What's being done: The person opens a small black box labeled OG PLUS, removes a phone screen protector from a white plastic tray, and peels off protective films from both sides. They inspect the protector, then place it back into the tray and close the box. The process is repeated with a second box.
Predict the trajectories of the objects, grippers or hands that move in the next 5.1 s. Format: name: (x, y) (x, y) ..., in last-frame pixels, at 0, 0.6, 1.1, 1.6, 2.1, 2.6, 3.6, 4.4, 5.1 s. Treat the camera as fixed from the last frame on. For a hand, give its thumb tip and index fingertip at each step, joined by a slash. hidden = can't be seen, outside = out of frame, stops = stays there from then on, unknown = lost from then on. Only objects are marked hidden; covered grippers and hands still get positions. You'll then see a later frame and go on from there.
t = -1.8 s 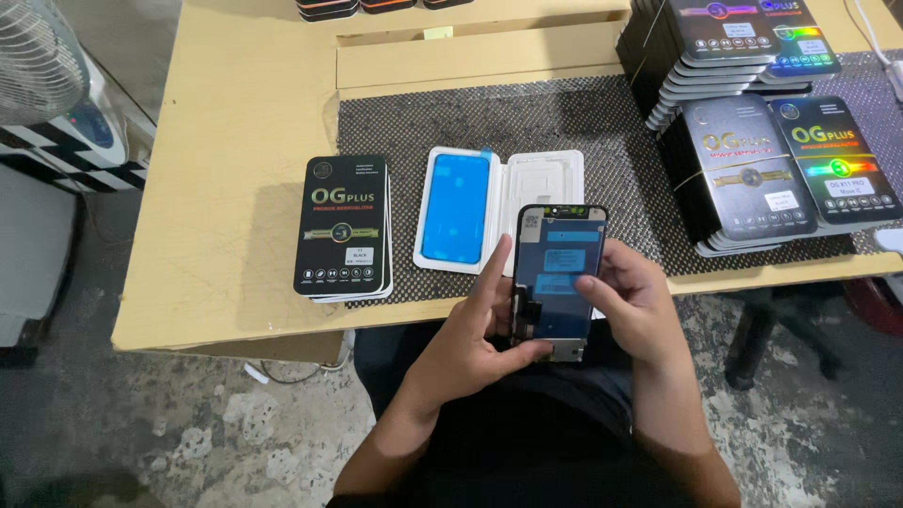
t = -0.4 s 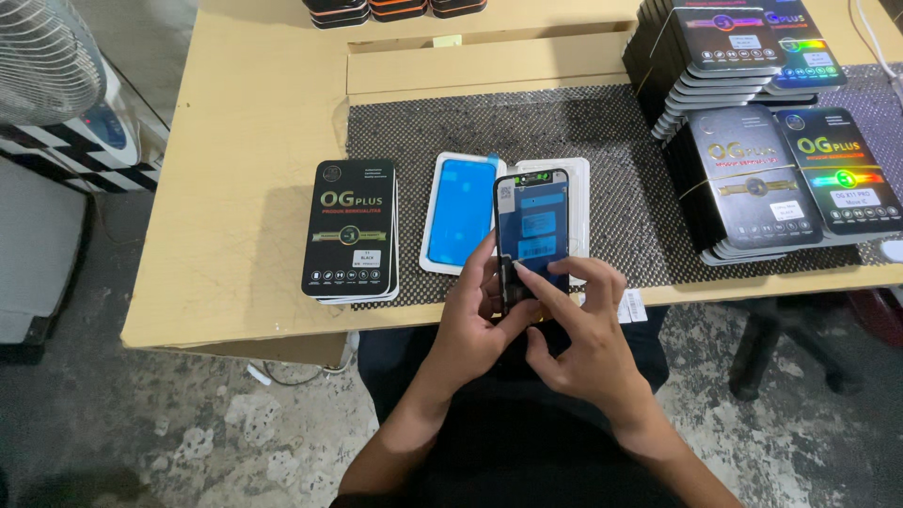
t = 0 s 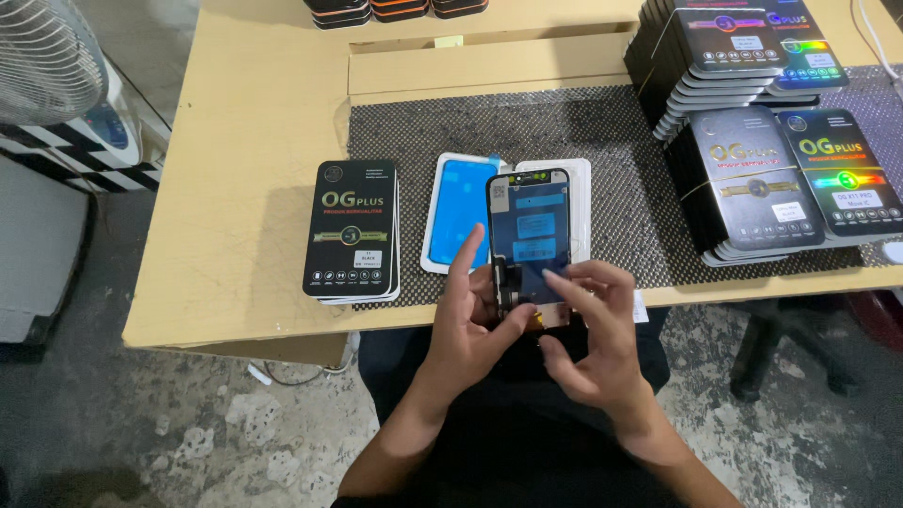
black OG PLUS box with white inner tray: (491, 212) (491, 212) (491, 212) (491, 212) (491, 212) (491, 212) (511, 209) stops
black phone screen panel: (531, 248) (561, 273) (561, 270) (558, 269) (506, 235) (550, 214) (545, 207) (550, 214) (548, 216)
left hand: (531, 310)/(477, 226) (554, 340)/(509, 240) (529, 322)/(513, 246) (519, 312)/(510, 246) (511, 291)/(468, 226) (549, 294)/(547, 248) (529, 249)/(522, 211) (541, 255)/(533, 215) (542, 254)/(532, 222)
right hand: (539, 339)/(550, 273) (540, 304)/(570, 222) (537, 298)/(577, 215) (539, 297)/(578, 215) (529, 305)/(550, 239) (567, 290)/(554, 252) (576, 287)/(579, 246) (573, 286)/(572, 244) (569, 283)/(562, 261)

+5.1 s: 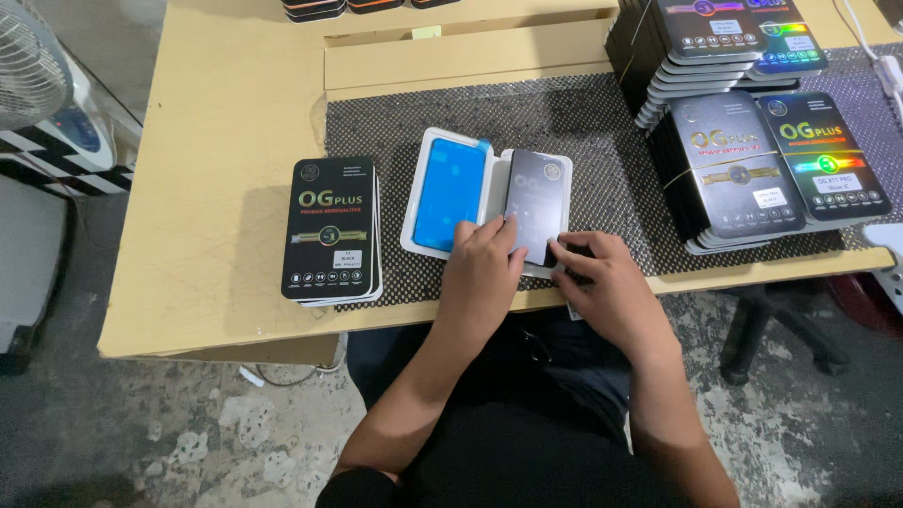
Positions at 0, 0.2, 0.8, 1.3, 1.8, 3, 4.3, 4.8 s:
black OG PLUS box with white inner tray: (494, 200) (495, 198) (493, 200) (492, 201) (492, 200) (495, 200) (510, 210) (497, 201)
left hand: (527, 247)/(516, 215) (532, 262)/(516, 227) (536, 288)/(527, 248) (537, 296)/(532, 244) (536, 298)/(529, 259) (474, 277)/(475, 269) (495, 255)/(484, 211) (492, 268)/(510, 232)
right hand: (556, 275)/(548, 253) (555, 275)/(549, 253) (554, 276)/(546, 256) (552, 277)/(545, 256) (565, 240)/(542, 220) (571, 168)/(563, 147) (560, 173)/(541, 146) (547, 182)/(530, 153)

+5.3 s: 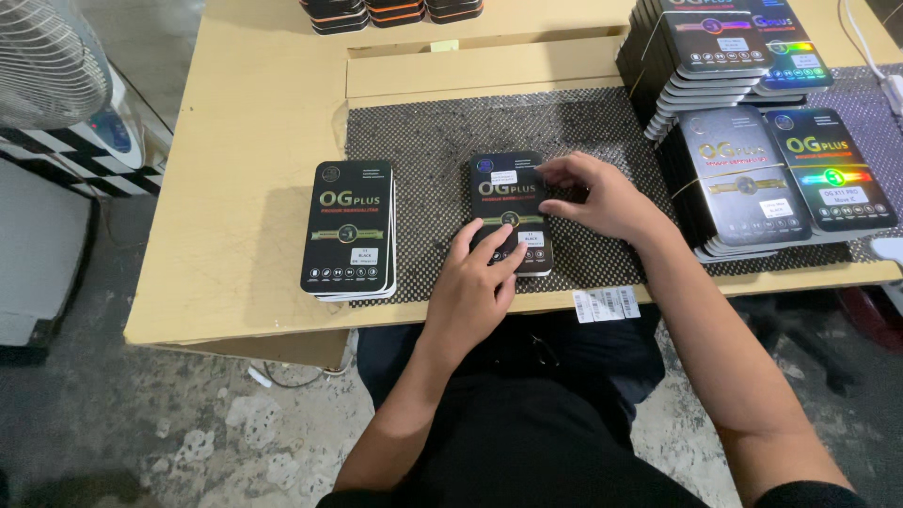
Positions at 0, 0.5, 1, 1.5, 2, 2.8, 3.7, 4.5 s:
black OG PLUS box with white inner tray: (509, 213) (508, 214) (510, 214) (511, 216) (512, 221) (509, 221) (623, 191) (626, 186)
left hand: (513, 277)/(526, 249) (523, 272)/(527, 252) (539, 288)/(523, 239) (538, 288)/(521, 236) (525, 272)/(491, 230) (469, 260)/(484, 232) (500, 269)/(503, 250) (502, 270)/(504, 254)
right hand: (543, 210)/(543, 170) (541, 258)/(528, 171) (533, 229)/(528, 171) (535, 203)/(526, 174) (547, 205)/(546, 181) (497, 288)/(532, 220) (590, 244)/(615, 207) (602, 234)/(625, 206)

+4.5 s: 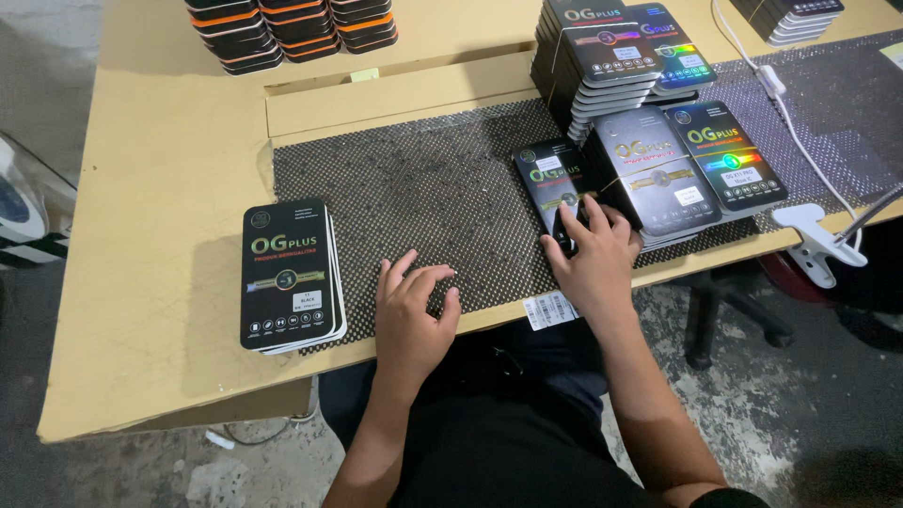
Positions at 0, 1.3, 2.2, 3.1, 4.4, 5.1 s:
black OG PLUS box with white inner tray: (286, 274) (274, 273) (439, 241) (454, 228) (455, 230) (466, 237)
left hand: (454, 291)/(454, 274) (301, 328)/(238, 306) (454, 311)/(421, 280) (486, 289)/(491, 271) (489, 288)/(495, 264) (486, 193)/(472, 168)
right hand: (545, 239)/(562, 210) (339, 344)/(328, 271) (476, 310)/(480, 244) (509, 294)/(498, 227) (516, 282)/(499, 237) (500, 203)/(485, 144)

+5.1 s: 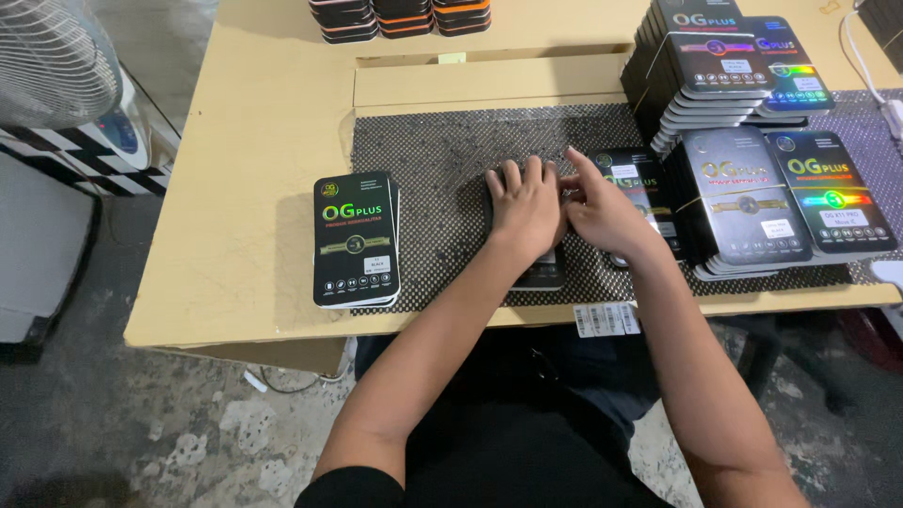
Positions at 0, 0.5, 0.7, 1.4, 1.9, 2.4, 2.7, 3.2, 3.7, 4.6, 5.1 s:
black OG PLUS box with white inner tray: (529, 237) (528, 236) (526, 235) (508, 230) (488, 242) (484, 246) (496, 241) stops
blue film sheet: hidden hidden hidden (526, 233) (526, 233) (526, 233) (538, 236) (539, 225) (448, 234) stops
left hand: (558, 197)/(548, 170) (557, 198)/(546, 176) (557, 195)/(548, 173) (515, 167)/(488, 137) (444, 190)/(440, 155) (507, 325)/(464, 280) (505, 311)/(469, 265) (498, 310)/(470, 272) (449, 306)/(445, 255) (467, 309)/(462, 266) (462, 298)/(462, 265)
right hand: (572, 210)/(567, 147) (579, 229)/(573, 156) (572, 231)/(568, 159) (545, 263)/(554, 195) (496, 309)/(483, 260) (521, 315)/(523, 261) (552, 283)/(569, 248) (570, 264)/(578, 227) (461, 301)/(450, 272) (473, 299)/(465, 294) (520, 290)/(509, 279)

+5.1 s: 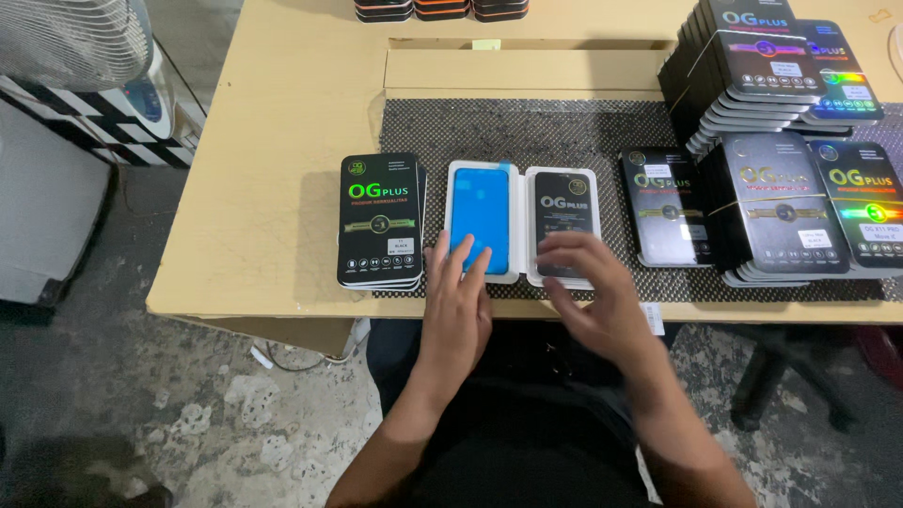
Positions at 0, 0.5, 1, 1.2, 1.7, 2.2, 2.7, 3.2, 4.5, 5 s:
black phone screen panel: (564, 220) (564, 220) (564, 220) (564, 220) (570, 225) (569, 225) (571, 218) (581, 193) (586, 235) (598, 244)
left hand: (485, 282)/(486, 249) (562, 287)/(555, 251) (556, 285)/(544, 250) (555, 285)/(544, 250) (554, 284)/(547, 244) (551, 285)/(547, 235) (552, 285)/(546, 233) (551, 284)/(537, 234) (553, 319)/(559, 299) (558, 328)/(569, 314)
right hand: (546, 277)/(536, 265) (570, 171)/(567, 166) (555, 164)/(558, 170) (549, 162)/(553, 170) (547, 156)/(551, 170) (535, 147)/(544, 164) (549, 164)/(560, 152) (588, 140)/(579, 123) (615, 194)/(593, 148) (632, 173)/(636, 168)

